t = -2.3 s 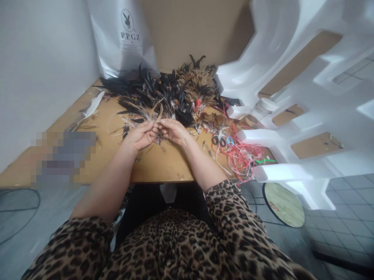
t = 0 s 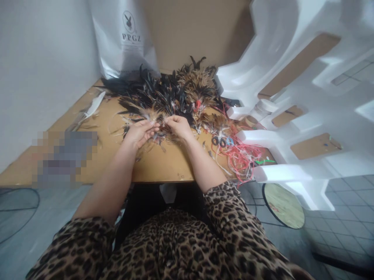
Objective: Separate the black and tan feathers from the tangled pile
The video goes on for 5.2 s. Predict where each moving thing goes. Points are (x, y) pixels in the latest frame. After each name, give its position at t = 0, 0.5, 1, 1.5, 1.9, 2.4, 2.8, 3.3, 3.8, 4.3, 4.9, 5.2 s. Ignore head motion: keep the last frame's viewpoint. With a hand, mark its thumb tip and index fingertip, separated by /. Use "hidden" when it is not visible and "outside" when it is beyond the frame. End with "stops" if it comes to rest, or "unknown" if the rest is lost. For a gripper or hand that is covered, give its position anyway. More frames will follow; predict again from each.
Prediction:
left hand: (155, 124)/(156, 123) (159, 126)/(160, 124) (159, 126)/(159, 126) (153, 121)/(152, 121) (152, 121)/(152, 121) (157, 126)/(158, 125) (157, 127)/(158, 126) (157, 127)/(159, 124) (156, 124)/(156, 124) (160, 125)/(160, 126) (159, 125)/(159, 125) (161, 127)/(161, 128)
right hand: (164, 120)/(165, 123) (161, 120)/(161, 122) (159, 121)/(160, 123) (161, 134)/(156, 131) (164, 126)/(161, 125) (168, 121)/(163, 121) (167, 121)/(163, 121) (167, 121)/(163, 121) (168, 120)/(164, 118) (160, 121)/(163, 126) stops

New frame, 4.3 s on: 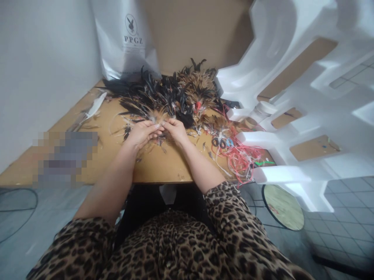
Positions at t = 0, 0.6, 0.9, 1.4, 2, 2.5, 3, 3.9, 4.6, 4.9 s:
bunch of black and tan feathers: (149, 114) (150, 114) (150, 114) (142, 111) (142, 111) (146, 118) (147, 118) (141, 113) (144, 116) (146, 119)
left hand: (161, 126)/(161, 127) (160, 126)/(160, 126) (162, 128)/(161, 129) (154, 121)/(154, 122) (153, 121)/(152, 122) (157, 127)/(158, 126) (160, 130)/(159, 128) (154, 123)/(153, 123) (157, 128)/(157, 126) (158, 129)/(160, 126)
right hand: (161, 122)/(164, 127) (161, 123)/(163, 125) (160, 123)/(164, 126) (164, 125)/(165, 126) (168, 131)/(167, 133) (169, 123)/(165, 123) (166, 124)/(163, 124) (168, 134)/(168, 136) (168, 119)/(172, 121) (162, 123)/(166, 125)

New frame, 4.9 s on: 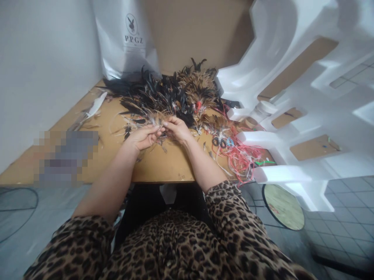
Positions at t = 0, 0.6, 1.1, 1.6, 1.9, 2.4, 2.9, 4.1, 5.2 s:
bunch of black and tan feathers: (147, 118) (148, 119) (139, 112) (136, 107) (133, 107) (130, 107) (131, 106) (145, 114) (151, 114)
left hand: (159, 129)/(161, 126) (162, 132)/(162, 130) (153, 123)/(153, 121) (149, 117)/(148, 117) (144, 115)/(143, 116) (140, 114)/(139, 116) (140, 114)/(139, 116) (157, 124)/(159, 123) (162, 126)/(163, 125)
right hand: (163, 123)/(166, 124) (163, 124)/(164, 122) (173, 114)/(174, 114) (172, 125)/(173, 127) (170, 122)/(168, 123) (161, 125)/(159, 126) (173, 124)/(164, 124) (170, 122)/(171, 125) (164, 122)/(167, 124)

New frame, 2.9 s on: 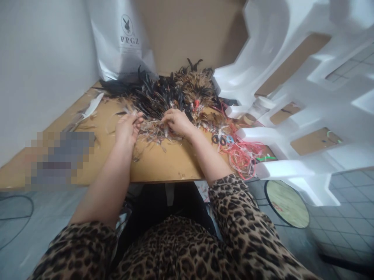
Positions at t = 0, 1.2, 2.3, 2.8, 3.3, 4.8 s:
bunch of black and tan feathers: (127, 105) (142, 112) (148, 112) (149, 111) (139, 108) (146, 115)
left hand: (137, 113)/(136, 115) (155, 123)/(157, 121) (160, 124)/(161, 123) (157, 123)/(157, 123) (150, 117)/(150, 118) (158, 128)/(159, 128)
right hand: (171, 122)/(162, 123) (168, 120)/(169, 123) (161, 119)/(165, 121) (161, 119)/(162, 121) (160, 133)/(155, 133) (172, 124)/(174, 125)

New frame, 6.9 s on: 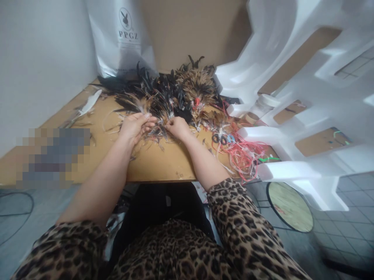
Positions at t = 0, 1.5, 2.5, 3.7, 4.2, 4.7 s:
bunch of black and tan feathers: (137, 105) (144, 106) (141, 105) (129, 102) (132, 104) (137, 106)
left hand: (150, 115)/(151, 117) (154, 118)/(154, 120) (152, 116)/(152, 118) (143, 110)/(143, 112) (147, 113)/(147, 115) (151, 116)/(151, 118)
right hand: (166, 125)/(168, 129) (171, 125)/(169, 126) (157, 120)/(160, 122) (165, 122)/(169, 127) (167, 123)/(170, 128) (164, 115)/(167, 119)

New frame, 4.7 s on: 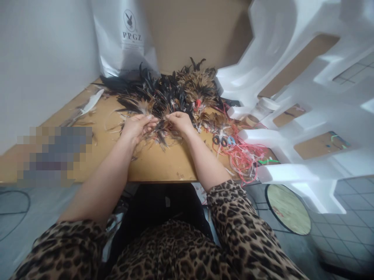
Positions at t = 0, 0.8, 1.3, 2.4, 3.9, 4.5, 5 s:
bunch of black and tan feathers: (139, 107) (145, 114) (137, 105) (139, 103) (148, 108) (143, 109) (139, 108)
left hand: (153, 117)/(153, 118) (157, 124)/(158, 123) (151, 114)/(152, 115) (148, 113)/(145, 115) (161, 122)/(161, 124) (158, 121)/(158, 121) (155, 117)/(157, 116)
right hand: (166, 115)/(168, 120) (171, 108)/(173, 112) (179, 105)/(179, 108) (177, 107)/(178, 110) (159, 115)/(166, 120) (158, 116)/(161, 116) (154, 117)/(155, 121)

